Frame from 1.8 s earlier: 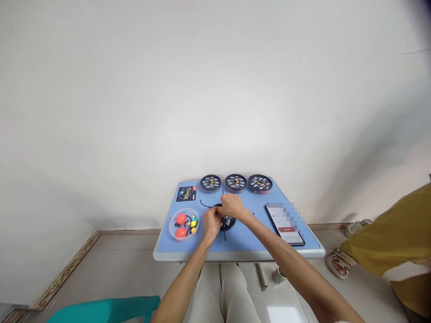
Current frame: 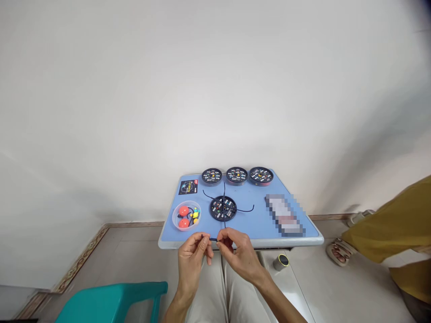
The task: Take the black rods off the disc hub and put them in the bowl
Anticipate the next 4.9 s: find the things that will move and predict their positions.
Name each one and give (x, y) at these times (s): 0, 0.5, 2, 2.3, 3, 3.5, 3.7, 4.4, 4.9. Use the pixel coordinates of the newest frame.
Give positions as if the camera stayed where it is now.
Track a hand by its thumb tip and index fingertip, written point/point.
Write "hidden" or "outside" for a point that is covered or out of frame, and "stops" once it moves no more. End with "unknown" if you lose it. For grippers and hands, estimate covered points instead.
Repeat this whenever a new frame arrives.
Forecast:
short black rod: (213, 239) (211, 243) (189, 212) hidden hidden hidden hidden hidden hidden
left hand: (208, 236)/(209, 237) (205, 239)/(207, 244) (180, 214)/(184, 217) (181, 211)/(184, 216) (221, 209)/(223, 202) (221, 208)/(223, 201) (220, 208)/(223, 202) (221, 209)/(222, 203) (220, 203)/(223, 207)
right hand: (220, 243)/(218, 244) (214, 246)/(210, 246) (196, 211)/(193, 211) (193, 211)/(193, 211) (231, 196)/(226, 199) (230, 201)/(222, 197) (226, 204)/(221, 203) stops

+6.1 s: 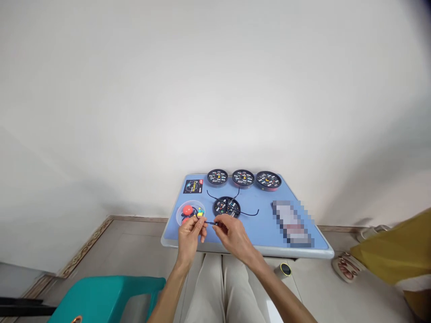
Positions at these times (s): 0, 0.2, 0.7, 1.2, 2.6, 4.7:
short black rod: (211, 223) (202, 235) (195, 217) hidden hidden hidden
bent black rod: (212, 196) (212, 196) (212, 196) (212, 196) (212, 196) (171, 213)
left hand: (206, 218)/(207, 224) (192, 223)/(193, 235) (187, 213)/(183, 220) unknown
right hand: (215, 226)/(212, 227) (209, 237)/(206, 241) (198, 218)/(198, 220) (230, 199)/(226, 197) (230, 206)/(228, 208) (230, 242)/(225, 245)

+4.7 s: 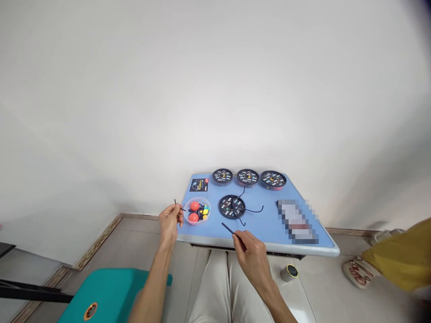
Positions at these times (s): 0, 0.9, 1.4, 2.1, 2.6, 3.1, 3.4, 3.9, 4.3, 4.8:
bent black rod: (179, 207) (193, 208) hidden hidden hidden hidden hidden hidden hidden hidden
straight black tube: (229, 230) (202, 213) hidden hidden hidden hidden hidden hidden hidden hidden
bent black rod: (242, 193) (242, 193) hidden hidden hidden (237, 192) (236, 189) (228, 189) (219, 196) (206, 208)
left hand: (185, 202)/(185, 208) (194, 205)/(195, 205) (228, 208)/(231, 203) (234, 204)/(235, 203) (234, 204)/(233, 200) (232, 195)/(235, 193) (233, 192)/(234, 191) (231, 202)/(233, 203) (219, 206)/(217, 202) (211, 206)/(209, 214)
right hand: (235, 235)/(230, 238) (204, 210)/(209, 209) (241, 198)/(235, 198) (238, 197)/(234, 199) (238, 193)/(233, 196) (245, 190)/(240, 190) (246, 192)/(245, 198) (231, 199)/(229, 206) (231, 212)/(231, 220) (224, 223)/(223, 220)

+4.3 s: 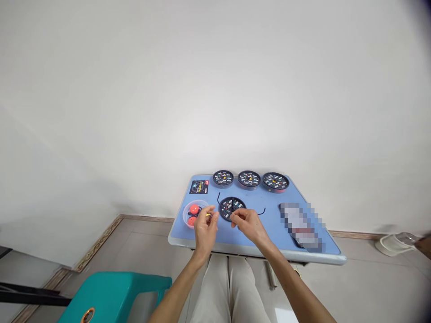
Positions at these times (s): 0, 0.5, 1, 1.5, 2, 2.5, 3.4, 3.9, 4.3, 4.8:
bent black rod: (219, 200) (205, 213) (204, 222) (199, 226) (198, 226) (184, 209) hidden hidden hidden hidden
straight black tube: hidden (221, 221) (216, 229) (211, 233) (210, 237) (218, 228) hidden hidden hidden hidden
left hand: (219, 211)/(217, 206) (211, 210)/(209, 219) (207, 219)/(207, 227) (203, 222)/(201, 232) (204, 221)/(202, 233) (187, 211)/(186, 218) (194, 208)/(195, 205) (229, 214)/(232, 206) (229, 211)/(233, 208) (231, 210)/(233, 210)
right hand: (232, 217)/(231, 225) (224, 228)/(223, 225) (222, 232)/(220, 234) (217, 235)/(214, 238) (215, 243)/(210, 245) (222, 228)/(218, 230) (209, 220)/(210, 219) (239, 209)/(239, 213) (238, 210)/(237, 210) (239, 208)/(237, 206)

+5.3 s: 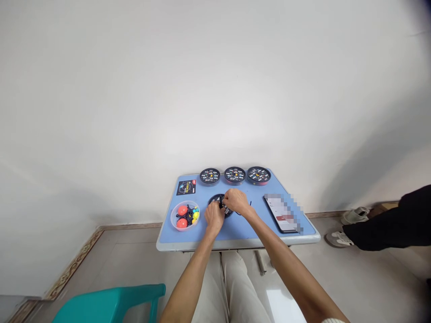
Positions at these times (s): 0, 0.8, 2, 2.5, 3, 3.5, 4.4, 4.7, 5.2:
bent black rod: hidden hidden (240, 223) (245, 228) (249, 216) (191, 210) hidden hidden hidden
straight black tube: hidden hidden (220, 244) (230, 248) (182, 241) (176, 211) hidden hidden hidden
left hand: (221, 209)/(221, 207) (217, 212)/(224, 207) (219, 250)/(221, 244) (225, 260)/(228, 254) (177, 251)/(179, 247) (176, 215)/(176, 214) (180, 211)/(179, 208) (181, 210)/(184, 207) (197, 211)/(203, 210)
right hand: (229, 200)/(227, 202) (225, 210)/(224, 214) (236, 225)/(234, 236) (242, 229)/(238, 240) (247, 215)/(249, 226) (196, 212)/(194, 216) (205, 219)/(203, 220) (206, 221)/(203, 223) (221, 218)/(218, 222)

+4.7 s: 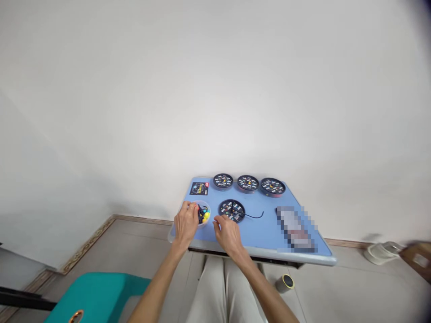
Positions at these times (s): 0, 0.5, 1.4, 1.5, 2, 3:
long bent black rod: (255, 216) (255, 216) (256, 216) (257, 215) (256, 217) (263, 202)
left hand: (193, 206)/(195, 204) (207, 211)/(212, 210) (228, 216)/(227, 214) (228, 215)/(228, 213) (227, 214)/(228, 211) (225, 213)/(227, 208)
right hand: (215, 222)/(211, 224) (229, 221)/(225, 225) (235, 211)/(234, 213) (235, 211)/(234, 212) (235, 210)/(233, 212) (238, 202)/(236, 207)

